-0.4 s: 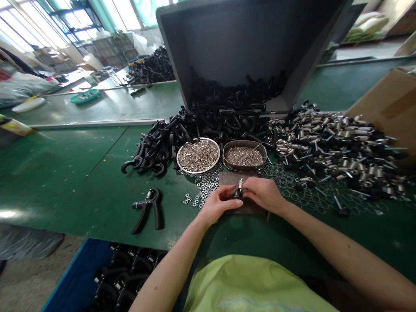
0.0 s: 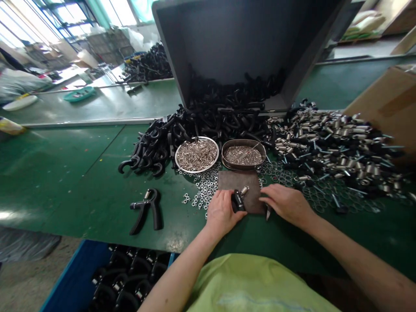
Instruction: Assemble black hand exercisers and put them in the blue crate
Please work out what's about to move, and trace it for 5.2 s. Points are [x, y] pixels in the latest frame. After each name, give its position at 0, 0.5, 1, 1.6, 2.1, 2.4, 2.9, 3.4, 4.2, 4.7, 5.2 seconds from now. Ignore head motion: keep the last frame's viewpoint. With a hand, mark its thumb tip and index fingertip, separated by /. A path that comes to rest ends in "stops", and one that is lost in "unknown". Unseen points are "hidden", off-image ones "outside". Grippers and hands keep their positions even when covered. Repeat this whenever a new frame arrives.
black exerciser handle with spring: [238, 201] [237, 201] [237, 201] [249, 198] [256, 210] [257, 208] [245, 208] [245, 226] [242, 204] [238, 216] [240, 216]
wooden-handled hammer: [305, 218] [299, 212] [286, 219] [312, 226] stops
black hooked handle: hidden hidden hidden hidden [186, 137] [182, 135] [217, 199] [226, 210] [221, 204] [225, 207] [227, 206]
left hand: [245, 213]/[238, 194] [245, 212]/[235, 195] [245, 212]/[235, 196] [257, 211]/[242, 193] [182, 140]/[189, 136] [184, 129]/[186, 127] [233, 194]/[220, 179] [250, 213]/[232, 191] [242, 211]/[221, 180] [244, 220]/[227, 186] [246, 221]/[234, 188]
right hand: [263, 200]/[263, 196] [282, 202]/[273, 193] [268, 202]/[260, 199] [264, 206]/[260, 190] [250, 192]/[249, 194] [251, 192]/[249, 193] [246, 185]/[241, 187] [245, 203]/[240, 201] [247, 194]/[247, 210] [230, 200]/[231, 205] [233, 200]/[236, 203]

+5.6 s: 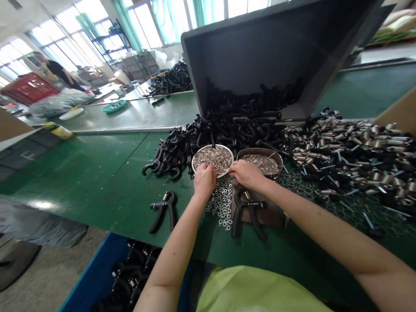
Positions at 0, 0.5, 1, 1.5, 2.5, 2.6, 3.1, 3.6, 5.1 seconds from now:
wooden-handled hammer: [337, 242] [337, 242] [337, 242] [337, 242] [337, 242] [337, 242] [337, 242] [337, 242] [323, 246]
black hooked handle: [238, 211] [238, 211] [238, 211] [237, 212] [237, 211] [237, 211] [237, 211] [237, 211] [240, 201]
left hand: [217, 174]/[218, 170] [212, 165]/[213, 165] [223, 168]/[223, 169] [239, 200]/[241, 200] unknown
right hand: [232, 173]/[231, 176] [220, 166]/[220, 165] [225, 166]/[224, 167] [258, 191]/[253, 191] unknown

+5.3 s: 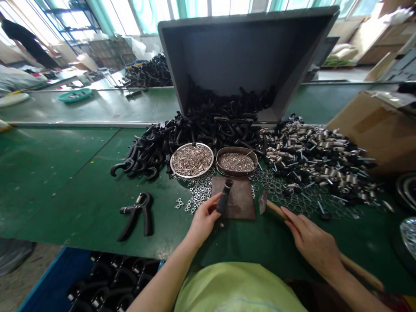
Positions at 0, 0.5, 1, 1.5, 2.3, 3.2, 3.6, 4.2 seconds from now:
black exerciser handle with spring: [222, 203] [220, 203] [219, 206] [219, 206] [219, 207] [218, 213] [218, 212] [220, 204]
wooden-handled hammer: [311, 238] [292, 218] [292, 218] hidden hidden [290, 188] [277, 204] [298, 216]
black hooked handle: [225, 195] [236, 210] stops
left hand: [224, 208]/[224, 197] [232, 208]/[231, 197] [229, 163]/[227, 162] [229, 164]/[228, 163] [230, 200]/[230, 199] [231, 202]/[229, 197] [230, 202]/[228, 197] [225, 208]/[219, 203]
right hand: [286, 222]/[281, 208] [242, 169]/[241, 168] [242, 159]/[240, 161] [234, 186]/[235, 186] [233, 189]/[232, 187] [283, 177]/[276, 176] [259, 191]/[253, 187] [276, 203]/[266, 198]

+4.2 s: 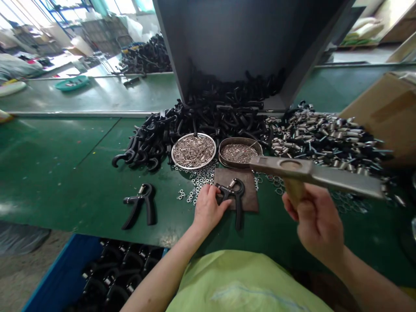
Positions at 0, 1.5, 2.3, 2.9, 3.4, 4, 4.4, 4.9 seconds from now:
black exerciser handle with spring: [222, 197] [132, 210] stops
wooden-handled hammer: [307, 212] [318, 228] stops
black hooked handle: [239, 203] hidden [151, 205] stops
black plastic handle: hidden [213, 130] [177, 181] [178, 199] [211, 199] [218, 212] [220, 210] [234, 213]
silver coil spring: hidden hidden [299, 171] [249, 199] [245, 198] [236, 204] [241, 197] [244, 197]
left hand: [228, 200]/[221, 195] [212, 133]/[216, 128] [183, 182]/[183, 181] [187, 201]/[184, 201] [228, 203]/[222, 197] [230, 203]/[223, 200] [236, 208]/[230, 205] [252, 211]/[244, 206]
right hand: [283, 197]/[272, 192] [299, 184]/[290, 181] [297, 170]/[294, 167] [249, 194]/[248, 193] [245, 199]/[242, 194] [233, 210]/[234, 202] [237, 198]/[239, 191] [241, 200]/[239, 194]

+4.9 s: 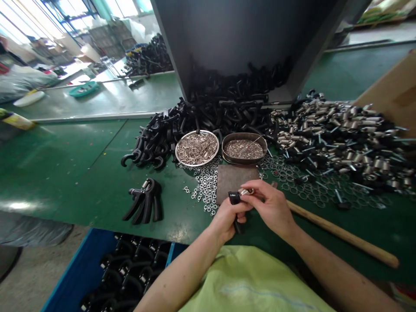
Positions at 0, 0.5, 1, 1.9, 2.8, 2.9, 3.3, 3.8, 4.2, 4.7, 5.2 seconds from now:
black plastic handle: [236, 208] [237, 215] [240, 205] [232, 206] [226, 201] [227, 201] [226, 201] [223, 191] [232, 192] stops
silver coil spring: [246, 192] [248, 197] [246, 185] [233, 183] [222, 181] [223, 181] [224, 180] [226, 176] [236, 179] stops
black adjustment knob with screw: hidden hidden hidden [289, 157] [238, 193] [239, 194] [238, 194] [233, 191] [237, 197] stops
left hand: [255, 207]/[246, 202] [257, 213]/[246, 211] [242, 185]/[247, 199] [229, 182]/[238, 197] [228, 187]/[229, 193] [228, 188]/[229, 192] [228, 186]/[229, 193] [239, 196]/[223, 185] [240, 201]/[229, 185] stops
right hand: [243, 195]/[240, 189] [269, 176]/[269, 179] [254, 186]/[253, 189] [287, 159]/[287, 156] [240, 191]/[237, 186] [243, 189]/[237, 188] [239, 193]/[238, 189] [229, 180]/[231, 187] [204, 151]/[204, 155] [218, 157]/[216, 159] [236, 180]/[233, 185]

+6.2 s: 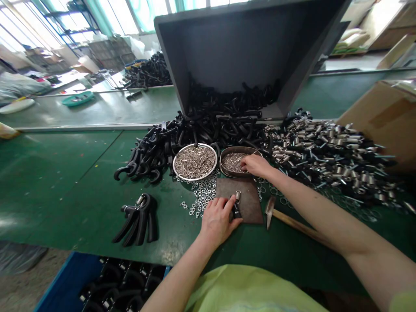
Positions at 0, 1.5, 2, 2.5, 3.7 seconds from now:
wooden-handled hammer: [308, 233] hidden [327, 239] [293, 217] [303, 230]
black plastic handle: [234, 211] [233, 211] [233, 208] [232, 208] [253, 221]
silver coil spring: [238, 196] [238, 197] [242, 197] [240, 197] [253, 195]
black adjustment knob with screw: [238, 216] [237, 216] [238, 216] [238, 215] [261, 206]
left hand: [240, 220]/[235, 197] [242, 219]/[238, 197] [240, 221]/[232, 203] [240, 221]/[232, 203] [154, 163]/[147, 159]
right hand: [242, 169]/[242, 170] [240, 199]/[240, 199] [292, 222]/[296, 221] [269, 203]/[257, 193] [248, 203]/[248, 201]

